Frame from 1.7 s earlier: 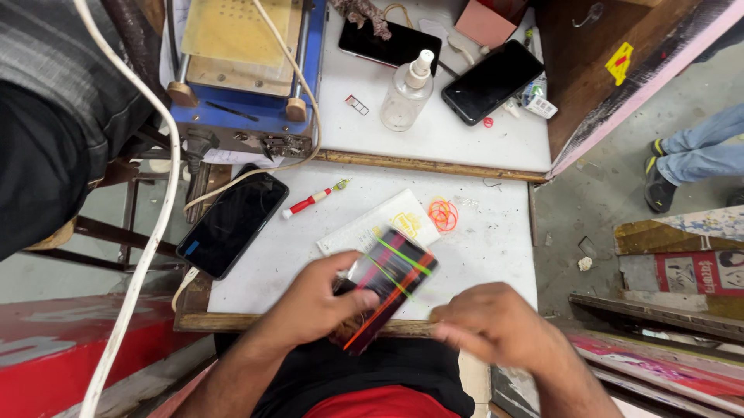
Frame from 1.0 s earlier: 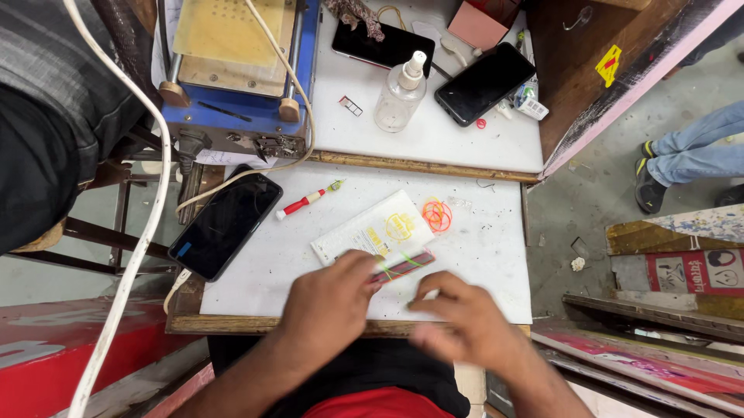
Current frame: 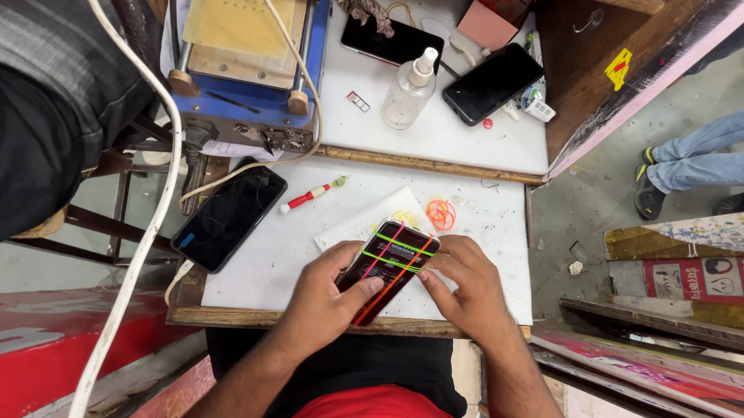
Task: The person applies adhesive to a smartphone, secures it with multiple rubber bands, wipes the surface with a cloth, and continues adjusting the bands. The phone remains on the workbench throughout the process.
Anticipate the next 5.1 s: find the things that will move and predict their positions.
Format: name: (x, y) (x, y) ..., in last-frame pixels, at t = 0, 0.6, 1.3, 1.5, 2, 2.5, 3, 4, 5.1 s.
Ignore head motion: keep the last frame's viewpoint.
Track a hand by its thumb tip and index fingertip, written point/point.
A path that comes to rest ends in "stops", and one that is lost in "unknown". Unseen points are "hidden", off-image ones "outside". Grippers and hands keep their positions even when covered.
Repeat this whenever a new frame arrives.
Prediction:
smartphone with black printed screen cover: (385, 271) (389, 283) (381, 285) (347, 253) (340, 251) (336, 242) (370, 288) (357, 263) (364, 264)
green rubber band: (395, 253) (396, 254) (396, 253) (391, 239) (365, 252) (340, 265) (356, 325) (341, 295) hidden
orange rubber band: hidden hidden hidden hidden hidden (438, 215) (428, 250) (399, 249) (410, 249)
left hand: (379, 279)/(377, 254) (387, 288)/(390, 264) (371, 296)/(356, 243) (334, 273)/(303, 210) (350, 253)/(331, 233) (343, 246)/(330, 230) (373, 269)/(377, 243) (368, 260)/(368, 240) (392, 271)/(399, 254)
right hand: (424, 274)/(427, 263) (427, 285)/(431, 279) (408, 270)/(406, 245) (422, 260)/(420, 238) (444, 229)/(444, 219) (445, 222)/(447, 216) (446, 245)/(438, 249) (486, 273)/(480, 281) (430, 315)/(417, 281)

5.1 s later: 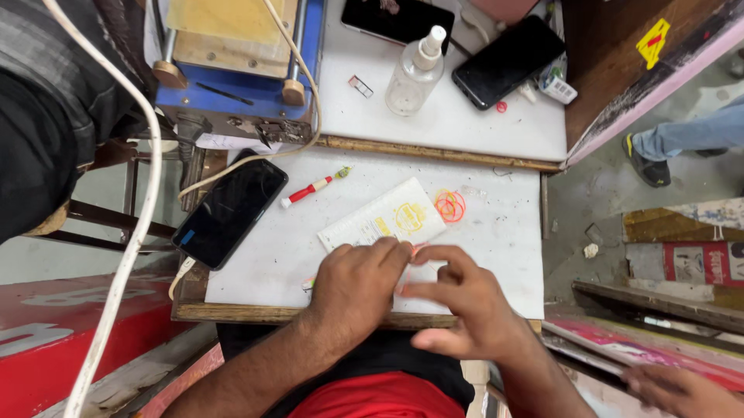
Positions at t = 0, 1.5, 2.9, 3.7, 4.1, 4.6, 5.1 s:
smartphone with black printed screen cover: (366, 265) (422, 246) (433, 243) (429, 253) (427, 251) (422, 249) (420, 245)
green rubber band: hidden hidden hidden (428, 290) (427, 286) (423, 285) (416, 279)
orange rubber band: (415, 250) hidden hidden (430, 201) (429, 197) (418, 198) (424, 200)
left hand: (396, 271)/(403, 254) (423, 260)/(419, 234) (417, 272)/(422, 235) (363, 123)/(367, 108) (353, 104)/(355, 100) (379, 148)/(380, 144) (419, 220)/(431, 205)
right hand: (435, 322)/(421, 284) (433, 251)/(441, 216) (449, 244)/(452, 220) (444, 202)/(424, 190) (442, 205)/(429, 180) (434, 209)/(423, 189) (432, 214)/(417, 213)

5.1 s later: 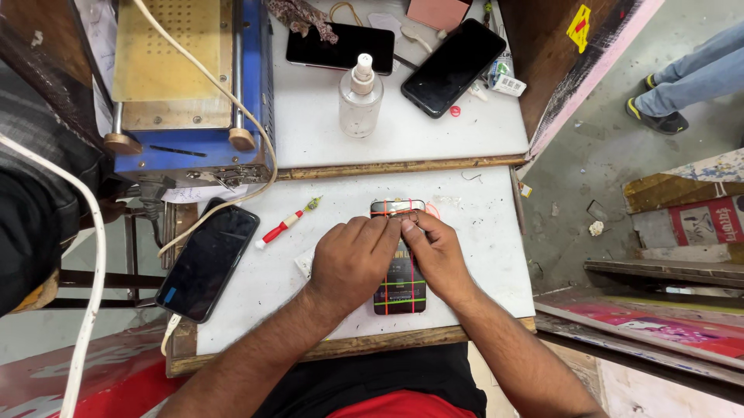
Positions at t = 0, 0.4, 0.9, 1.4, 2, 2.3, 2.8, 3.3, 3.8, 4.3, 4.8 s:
smartphone with black printed screen cover: (399, 258) (395, 263) (396, 259) (396, 259) (411, 269) (422, 268) (406, 255) (417, 272) (418, 277) (412, 274) (410, 274)
green rubber band: (400, 291) (399, 297) (397, 292) (398, 292) (418, 307) (433, 307) (405, 293) (425, 311) (426, 317) (419, 313) (415, 314)
orange rubber band: (395, 212) (397, 221) (398, 218) (402, 217) (401, 219) (407, 214) (407, 215) (406, 224) (409, 228) (404, 223) (402, 224)
small SIM card tray: hidden (380, 223) (383, 227) (385, 230) (364, 213) (380, 231) (367, 224) (375, 235) hidden hidden hidden
left hand: (386, 235)/(393, 220) (380, 229)/(382, 219) (381, 232)/(380, 228) (388, 231)/(385, 223) (368, 212)/(370, 210) (379, 227)/(384, 228) (372, 223)/(368, 217) (380, 239)/(386, 201) (386, 247)/(400, 213) (379, 230)/(380, 217) (379, 231)/(384, 210)
right hand: (404, 226)/(391, 226) (394, 235)/(387, 242) (395, 237)/(390, 234) (396, 235)/(389, 231) (408, 234)/(405, 230) (416, 229)/(418, 221) (406, 235)/(404, 227) (415, 239)/(416, 233) (422, 240)/(425, 236) stops

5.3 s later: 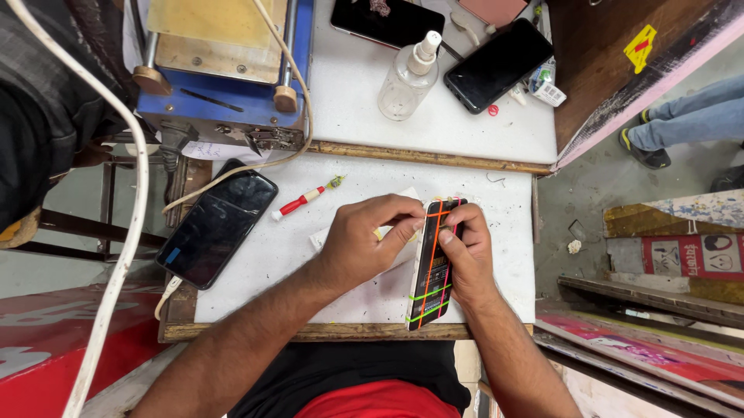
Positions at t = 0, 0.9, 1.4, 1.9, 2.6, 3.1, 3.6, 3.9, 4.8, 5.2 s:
smartphone with black printed screen cover: (435, 264) (426, 222) (401, 192) (402, 200) (416, 213) (414, 215) (430, 235) (432, 264) (449, 250) (420, 210)
green rubber band: (429, 304) (407, 260) (386, 237) (385, 245) (396, 255) (393, 256) (404, 274) (393, 297) hidden hidden
orange rubber band: (441, 214) (453, 175) (416, 138) (420, 143) (440, 164) (439, 166) (461, 189) (474, 230) (484, 252) (458, 189)
pink rubber band: hidden hidden hidden (444, 216) (460, 207) (466, 201) hidden hidden (492, 210) (426, 215)
left hand: (419, 222)/(419, 210) (417, 227)/(423, 190) (391, 198)/(394, 167) (394, 200)/(403, 171) (411, 213)/(416, 188) (409, 212)/(416, 192) (425, 232)/(435, 212) (425, 265)/(443, 243) (423, 258)/(425, 242) (413, 226)/(411, 201)
right hand: (442, 233)/(451, 221) (497, 203)/(502, 182) (450, 231)/(449, 219) (449, 226)/(450, 216) (468, 211)/(465, 210) (474, 202)/(469, 204) (460, 224)/(449, 219) (451, 245)/(444, 235) (580, 223)/(508, 180) (472, 273)/(471, 266)

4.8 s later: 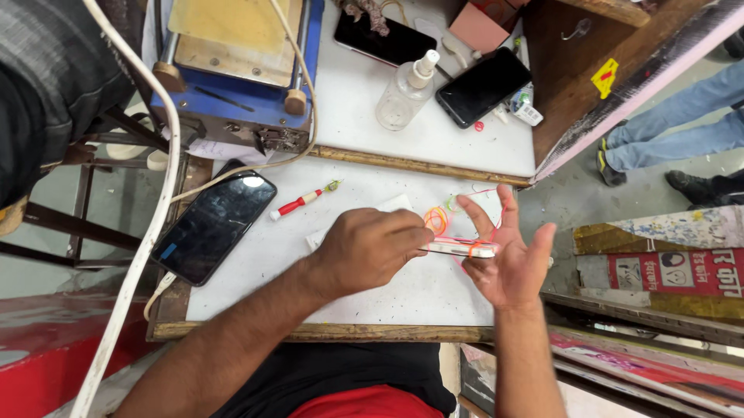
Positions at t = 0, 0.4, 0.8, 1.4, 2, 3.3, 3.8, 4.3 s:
smartphone with black printed screen cover: (442, 247) (416, 210) (456, 256) (426, 220) (427, 227) (435, 230) (437, 231) (445, 230)
green rubber band: hidden hidden hidden hidden (403, 268) (411, 273) (412, 274) (406, 250)
orange rubber band: (474, 248) (451, 191) (486, 263) (451, 209) (451, 178) (460, 186) (464, 195) (489, 207)
pink rubber band: (479, 215) (420, 216) (455, 247) (421, 230) (429, 219) (436, 223) (434, 223) (452, 225)
left hand: (417, 255)/(421, 239) (409, 225)/(407, 202) (429, 258)/(433, 246) (409, 237)/(416, 218) (415, 222)/(428, 214) (425, 231)/(432, 219) (425, 238)/(416, 198) (422, 246)/(415, 195)
right hand: (557, 226)/(493, 188) (461, 271)/(460, 265) (559, 227)/(500, 206) (421, 272)/(428, 256) (459, 239)/(462, 227) (466, 248)/(470, 242) (460, 243)/(491, 221) (468, 233)/(485, 203)

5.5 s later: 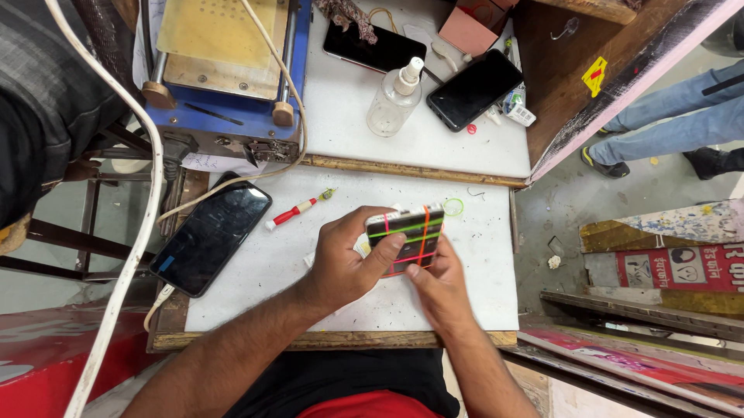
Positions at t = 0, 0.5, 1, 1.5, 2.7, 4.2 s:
smartphone with black printed screen cover: (406, 239) (419, 253) (393, 206) (382, 195) (395, 235) (415, 276)
green rubber band: (405, 231) (407, 253) (399, 183) (387, 167) (406, 205) (415, 271)
orange rubber band: hidden hidden (377, 256) (374, 252) (373, 286) hidden
pink rubber band: (412, 258) (402, 245) (392, 232) (387, 224) (391, 258) (428, 303)
red rubber band: hidden hidden hidden (434, 225) (458, 234) (418, 332)
left hand: (401, 239)/(398, 216) (423, 263)/(418, 242) (390, 216)/(386, 204) (381, 200)/(385, 185) (401, 223)/(403, 198) (412, 279)/(403, 239)
right hand: (409, 266)/(411, 240) (428, 257)/(433, 240) (468, 214)/(462, 203) (441, 236)/(442, 227) (474, 225)/(468, 229) (491, 283)/(423, 269)

